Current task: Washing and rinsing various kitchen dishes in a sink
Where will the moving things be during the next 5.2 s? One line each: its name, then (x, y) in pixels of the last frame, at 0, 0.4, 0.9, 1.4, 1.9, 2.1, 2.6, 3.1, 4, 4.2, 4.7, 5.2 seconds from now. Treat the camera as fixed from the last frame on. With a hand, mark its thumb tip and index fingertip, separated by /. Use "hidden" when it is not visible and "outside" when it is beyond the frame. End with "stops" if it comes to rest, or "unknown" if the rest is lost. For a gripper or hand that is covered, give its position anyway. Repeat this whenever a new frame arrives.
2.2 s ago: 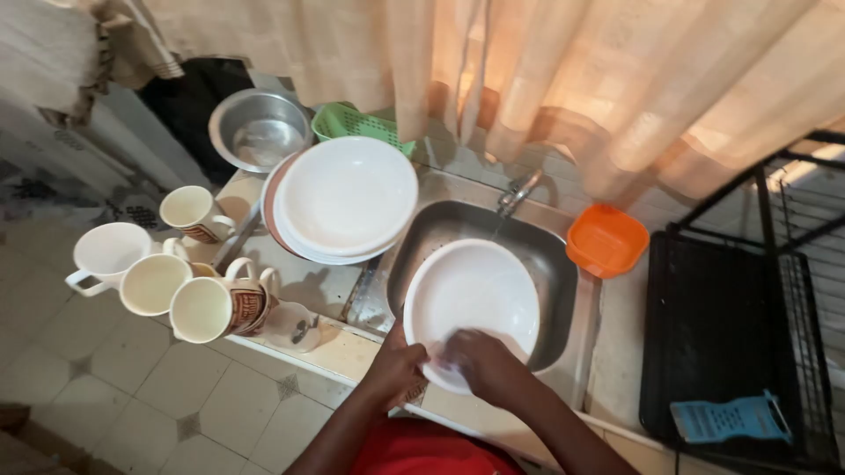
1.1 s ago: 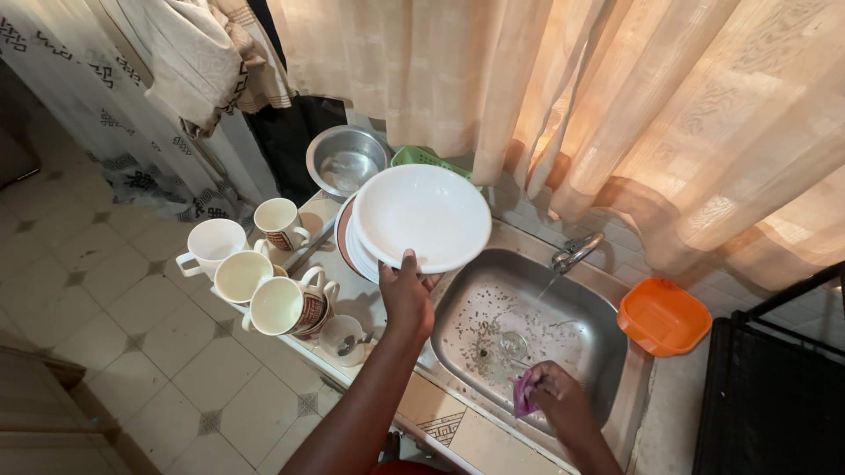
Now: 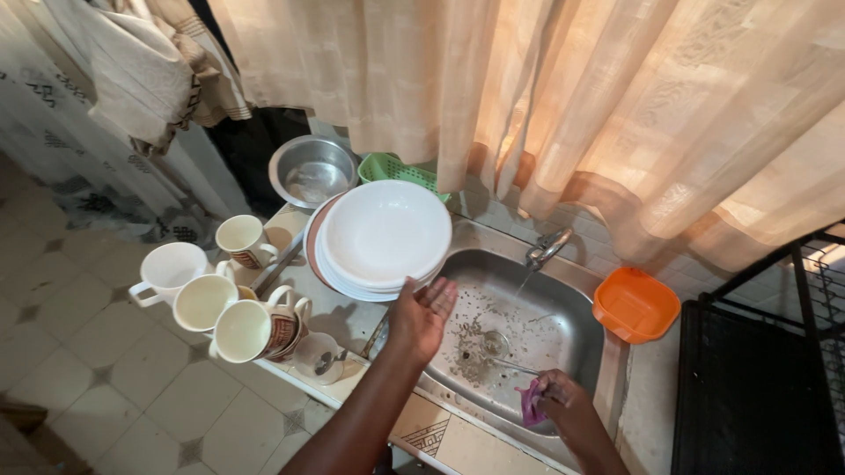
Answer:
purple scrubbing cloth: (533, 402) (558, 408) (532, 391) (478, 355) (471, 357) (465, 361) (474, 331) hidden hidden (483, 343) (490, 347) (555, 371)
orange square plastic bowl: (636, 305) (636, 305) (636, 305) (636, 305) (631, 301) (595, 315) (522, 310) (504, 300) (507, 312) (507, 312) (514, 303) (525, 329)
left hand: (409, 280)/(430, 283) (400, 274)/(427, 275) (509, 360)/(507, 346) (486, 358)/(487, 346) (477, 347)/(478, 369) (462, 353)/(463, 324) (475, 312)/(483, 338) (496, 319)/(483, 314) (497, 321)/(478, 319) (500, 321)/(483, 320) (503, 327)/(496, 331) (503, 344)/(497, 339)
right hand: (540, 404)/(542, 392) (561, 407)/(571, 401) (536, 390)/(536, 384) (563, 334)/(561, 336) (626, 328)/(630, 324) (599, 346)/(610, 335) (534, 333)/(535, 332) (568, 270)/(554, 286) (531, 269)/(538, 269) (542, 294)/(537, 298) (501, 345)/(502, 344) (557, 378)/(542, 351)

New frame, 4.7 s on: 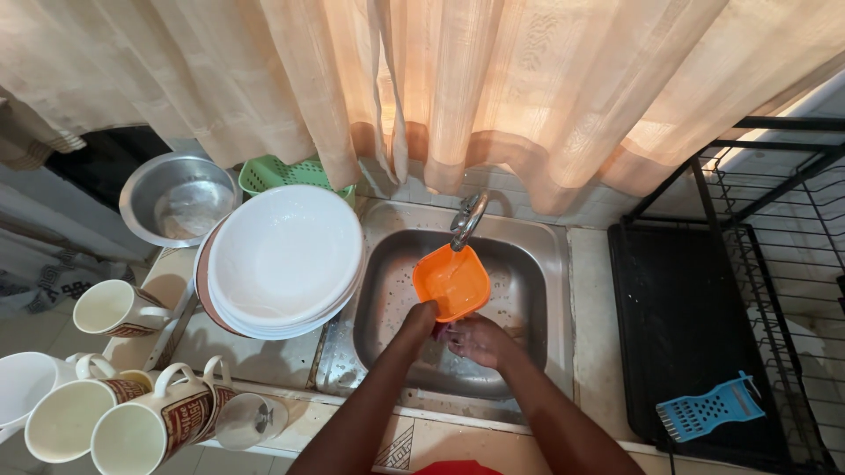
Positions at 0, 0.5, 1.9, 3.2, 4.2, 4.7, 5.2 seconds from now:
purple scrubbing cloth: (440, 330) (508, 329) (501, 338) (497, 339) (494, 322) (487, 295) (484, 303)
orange square plastic bowl: (452, 281) (469, 300) (463, 302) (466, 296) (474, 276) (460, 267) (454, 276)
left hand: (446, 311)/(442, 312) (450, 328)/(445, 319) (445, 272)/(447, 271) (413, 269)/(406, 261) (442, 288)/(444, 281) (441, 283)/(441, 272) (455, 294)/(440, 280)
right hand: (451, 323)/(451, 321) (511, 337)/(493, 311) (488, 290)/(483, 289) (491, 286)/(482, 299) (482, 282)/(505, 275) (444, 304)/(488, 268) (448, 306)/(485, 277)

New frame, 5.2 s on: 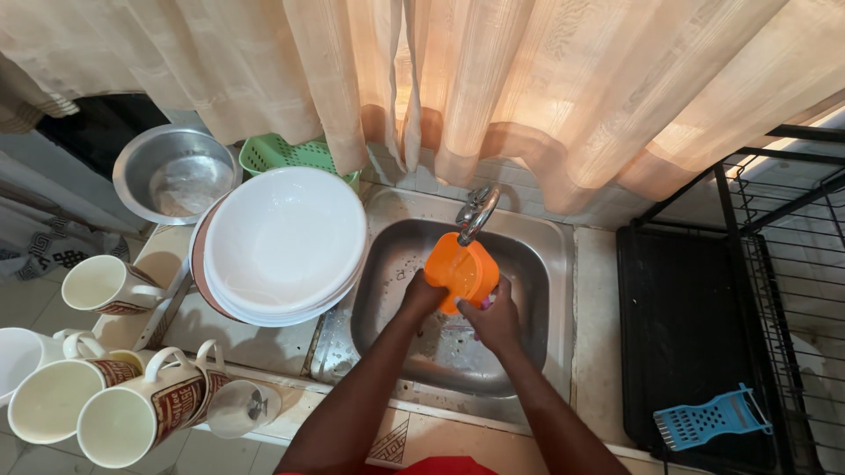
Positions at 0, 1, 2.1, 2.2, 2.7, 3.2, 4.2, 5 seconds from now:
purple scrubbing cloth: (488, 302) (487, 333) (502, 334) (498, 333) (508, 328) (486, 314) (575, 350) (514, 311)
orange square plastic bowl: (461, 273) (471, 274) (457, 259) (455, 258) (441, 273) (454, 311) (525, 352) (471, 323)
left hand: (459, 291)/(443, 274) (457, 280)/(451, 267) (426, 249)/(433, 246) (424, 249)/(431, 247) (410, 267)/(419, 265) (479, 313)/(474, 308) (461, 216)/(469, 220) (428, 254)/(425, 251)
right hand: (452, 303)/(491, 276) (464, 306)/(495, 277) (488, 328)/(500, 320) (490, 329)/(502, 324) (503, 319)/(521, 318) (478, 322)/(481, 319) (556, 348)/(564, 335) (489, 315)/(503, 296)

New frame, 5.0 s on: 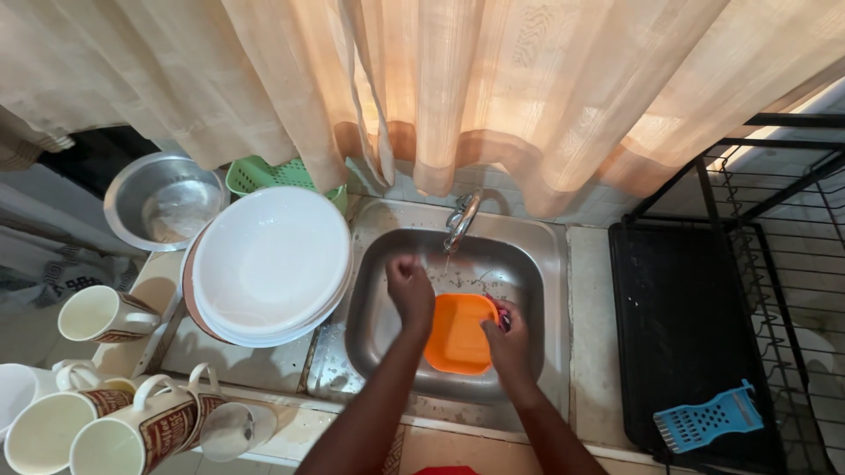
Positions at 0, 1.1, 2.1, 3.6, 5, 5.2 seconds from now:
purple scrubbing cloth: (503, 318) (446, 281) hidden (476, 312) (475, 303) (457, 345)
orange square plastic bowl: (461, 332) (443, 315) (440, 346) (436, 346) (444, 344) (437, 345)
left hand: (415, 265)/(412, 262) (433, 292)/(441, 294) (430, 327)/(437, 350) (386, 329)/(408, 324) (419, 328)/(438, 331) (413, 323)/(435, 325)
right hand: (478, 324)/(492, 303) (457, 294)/(445, 277) (448, 324)/(450, 299) (485, 319)/(468, 305) (470, 324)/(474, 294) (446, 364)/(461, 329)

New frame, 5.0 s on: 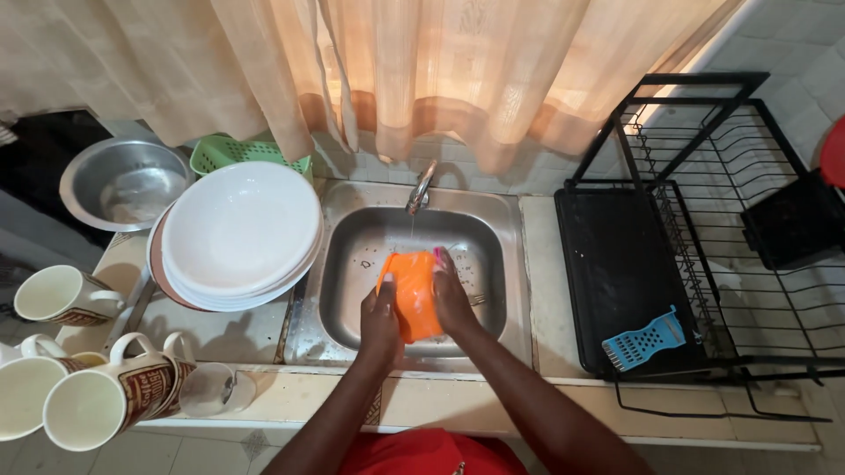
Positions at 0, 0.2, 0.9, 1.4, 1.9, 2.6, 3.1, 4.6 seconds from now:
purple scrubbing cloth: (438, 257) (424, 291) hidden hidden hidden (450, 269) hidden hidden
orange square plastic bowl: (412, 296) (405, 289) (400, 299) (405, 299) (402, 297) (409, 287) (384, 276) (433, 317)
left hand: (388, 278)/(406, 283) (381, 271)/(402, 273) (386, 278)/(404, 282) (378, 263)/(397, 273) (403, 277)/(418, 299) (363, 278)/(390, 267) (395, 279)/(411, 283) (408, 311)/(411, 301)
right hand: (434, 275)/(437, 252) (415, 311)/(426, 275) (406, 304)/(409, 270) (414, 293)/(406, 273) (408, 277)/(398, 254) (456, 275)/(445, 251) (396, 293)/(388, 266) (436, 273)/(421, 276)

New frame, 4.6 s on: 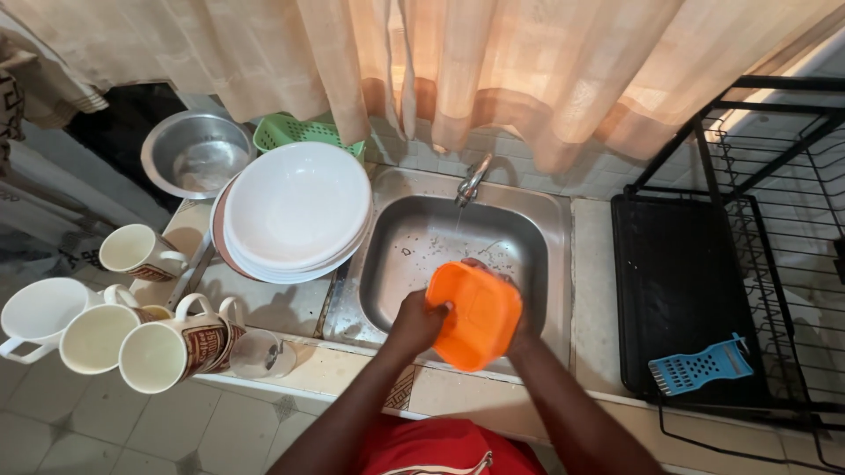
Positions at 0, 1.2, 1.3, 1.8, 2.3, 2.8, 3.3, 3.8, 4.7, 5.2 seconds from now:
purple scrubbing cloth: hidden (486, 291) (448, 309) (476, 316) (471, 311) (478, 310) (473, 302) (464, 299) (447, 292) (453, 292)
orange square plastic bowl: (473, 314) (453, 285) (461, 284) (467, 297) (461, 296) (468, 282) (483, 289) (478, 286) (459, 274) (464, 280)
left hand: (449, 305)/(452, 295) (426, 297)/(418, 271) (433, 286)/(425, 274) (437, 273)/(437, 274) (442, 278)/(448, 273) (441, 268)/(447, 267) (458, 279)/(469, 282) (450, 265)/(462, 268) (433, 253)/(438, 256) (442, 255)/(446, 258)
right hand: (481, 270)/(465, 271) (480, 288)/(472, 290) (449, 316)/(445, 312) (475, 345)/(464, 325) (476, 329)/(470, 326) (462, 332)/(452, 310) (462, 330)/(454, 300) (462, 335)/(457, 309) (459, 322)/(437, 305) (459, 318)/(447, 309)

